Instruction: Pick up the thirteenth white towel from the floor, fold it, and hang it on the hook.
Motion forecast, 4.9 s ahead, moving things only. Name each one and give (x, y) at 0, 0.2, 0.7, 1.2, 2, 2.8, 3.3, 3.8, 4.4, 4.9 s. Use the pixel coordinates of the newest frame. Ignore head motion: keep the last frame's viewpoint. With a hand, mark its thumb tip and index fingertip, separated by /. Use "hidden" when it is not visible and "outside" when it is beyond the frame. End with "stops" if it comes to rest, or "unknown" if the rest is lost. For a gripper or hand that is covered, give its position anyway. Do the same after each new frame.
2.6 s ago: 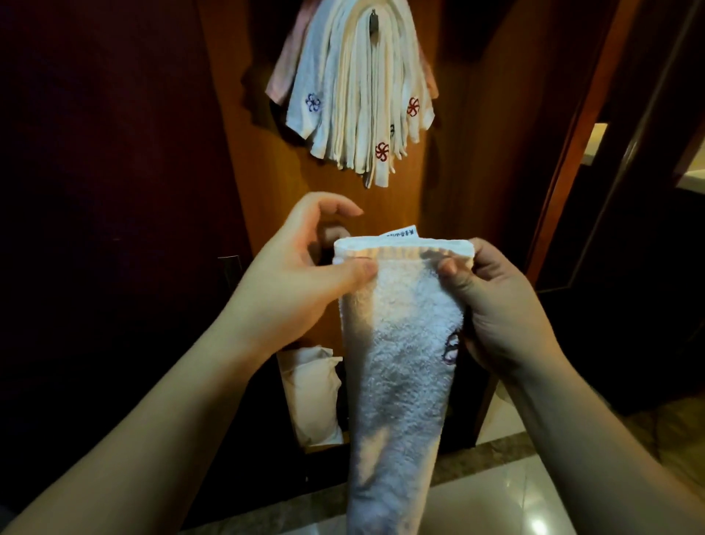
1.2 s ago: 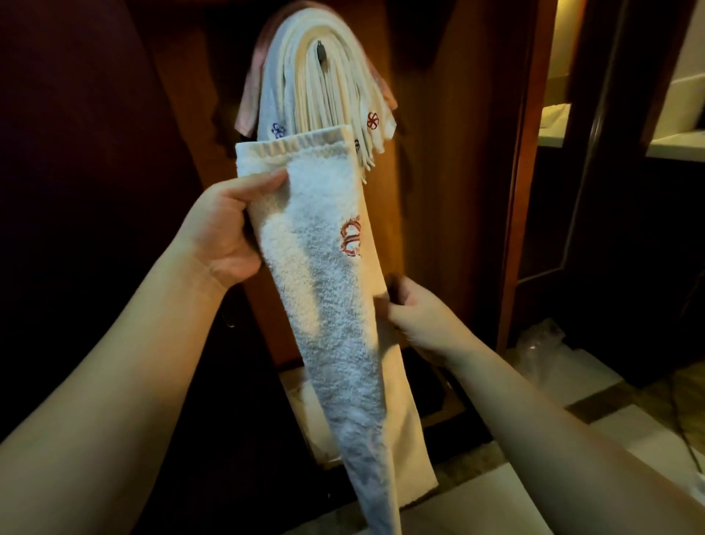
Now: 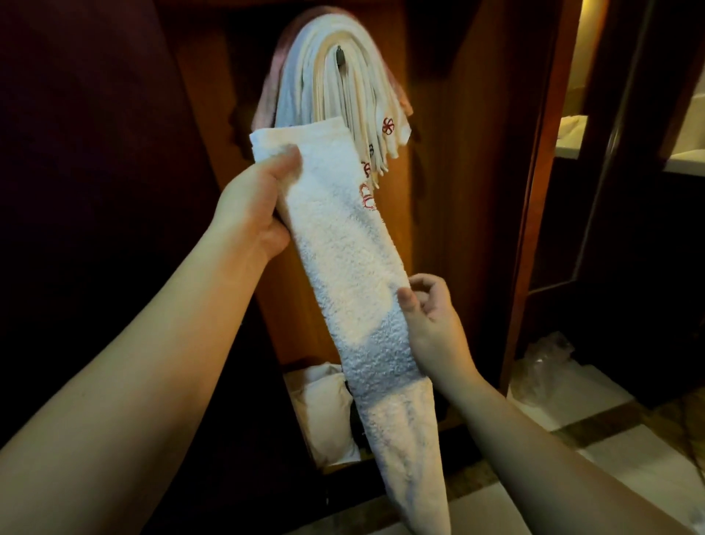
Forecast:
white towel with red emblem: (369, 325) (368, 340) (369, 360) (376, 367) (405, 379) (394, 244) (428, 229) (415, 237) (405, 261) (406, 264)
left hand: (304, 155)/(309, 158) (305, 181)/(308, 182) (313, 202)/(312, 207) (321, 195)/(322, 200) (340, 282)/(345, 298) (393, 340)/(365, 312) (334, 366)/(330, 362) (262, 306)/(247, 278) (272, 323)/(272, 304) (239, 327)/(253, 350)
right hand: (396, 283)/(402, 279) (377, 356)/(374, 350) (389, 379)/(382, 381) (387, 401)/(376, 391) (412, 382)/(388, 361) (393, 237)/(402, 241) (438, 207)/(438, 208) (469, 211)/(478, 213) (468, 229)/(476, 229) (473, 231)/(464, 226)

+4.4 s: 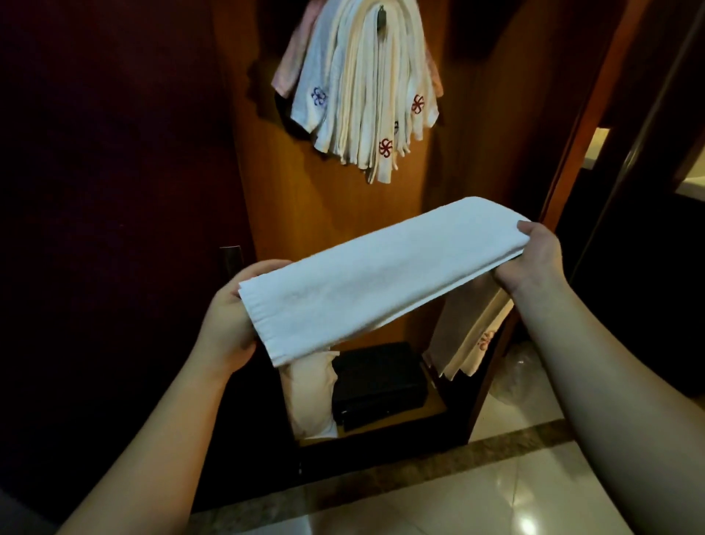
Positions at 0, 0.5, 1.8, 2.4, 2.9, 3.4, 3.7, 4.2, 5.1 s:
white towel with red emblem: (435, 248) (434, 252) (390, 148) (390, 130) (399, 86) (415, 46) outside outside outside
left hand: (289, 296)/(293, 276) (251, 295)/(264, 321) (395, 266)/(412, 236) unknown
right hand: (502, 224)/(507, 225) (506, 226)/(496, 221) (403, 135)/(392, 150) (422, 104)/(420, 118) (430, 84)/(409, 103) (456, 58)/(446, 69) outside outside (431, 26)/(434, 11)

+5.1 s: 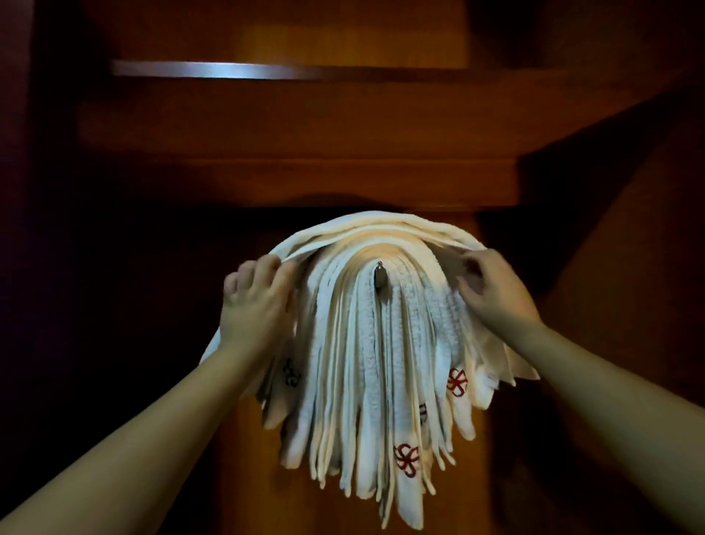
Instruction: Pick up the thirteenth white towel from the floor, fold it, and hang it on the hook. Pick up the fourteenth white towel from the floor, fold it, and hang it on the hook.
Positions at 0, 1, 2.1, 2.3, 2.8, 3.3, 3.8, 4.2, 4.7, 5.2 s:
white towel with red emblem: (377, 223) (378, 225) (544, 436) stops
left hand: (292, 292)/(285, 262) (274, 357)/(310, 370) unknown
right hand: (458, 278)/(460, 260) (477, 325)/(448, 341) unknown

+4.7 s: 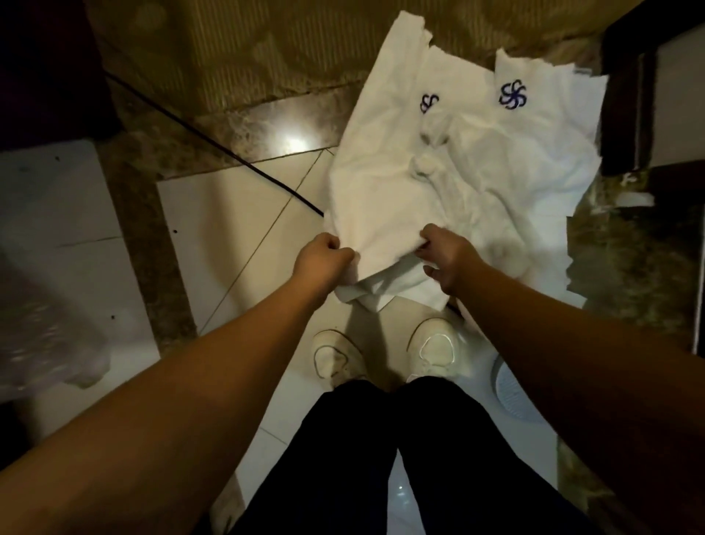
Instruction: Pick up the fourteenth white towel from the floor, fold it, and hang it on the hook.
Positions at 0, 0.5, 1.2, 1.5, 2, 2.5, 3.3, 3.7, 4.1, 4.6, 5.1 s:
white terry towel: (391, 199) (439, 261) hidden hidden hidden hidden hidden hidden hidden hidden hidden
left hand: (349, 253)/(342, 255) (385, 358)/(370, 360) unknown
right hand: (420, 234)/(418, 238) (517, 289)/(513, 281) unknown

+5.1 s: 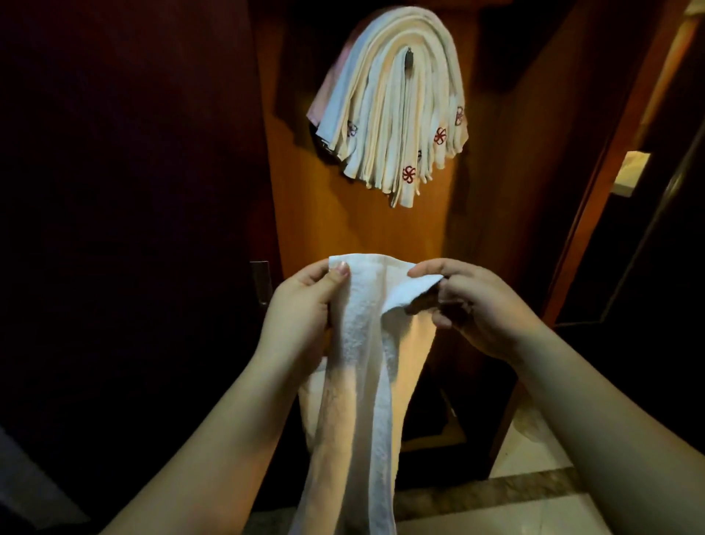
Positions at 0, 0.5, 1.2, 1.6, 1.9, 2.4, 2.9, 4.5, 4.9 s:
white terry towel: (363, 392) (422, 417) (391, 405) (395, 412) (423, 404) (458, 403) (430, 427) (446, 415) (465, 400)
left hand: (342, 264)/(361, 264) (389, 298)/(412, 290) (372, 291)/(387, 291) (342, 305)/(353, 302) (346, 306)/(359, 303) (375, 289)/(387, 287) (361, 305)/(376, 304) (408, 353)/(414, 347) (454, 333)/(451, 313)
right hand: (425, 290)/(406, 282) (409, 294)/(414, 296) (432, 338)/(431, 342) (462, 322)/(465, 320) (490, 300)/(487, 299) (531, 288)/(518, 285) (487, 317)/(463, 320) (471, 329)/(442, 331) (475, 280)/(448, 300)

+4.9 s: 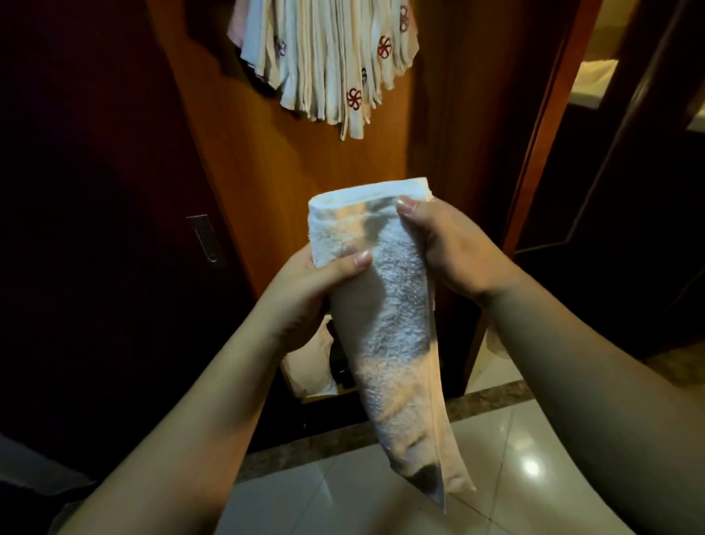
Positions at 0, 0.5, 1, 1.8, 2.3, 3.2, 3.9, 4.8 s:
white terry towel: (386, 331) (373, 330) (338, 284) (352, 286) (343, 297) (359, 349) (391, 364) (368, 162)
left hand: (369, 262)/(374, 241) (367, 196)/(374, 190) (299, 130)/(310, 132) (322, 112)/(325, 110) (301, 121)/(301, 121) (293, 169)/(286, 181) (321, 227)/(308, 238) (391, 250)/(371, 227)
right hand: (387, 198)/(365, 226) (412, 325)/(389, 323) (396, 316)/(403, 306) (381, 319)/(387, 316) (384, 326)/(378, 329) (386, 400)/(371, 389) (421, 377)/(384, 367) (379, 128)/(361, 146)

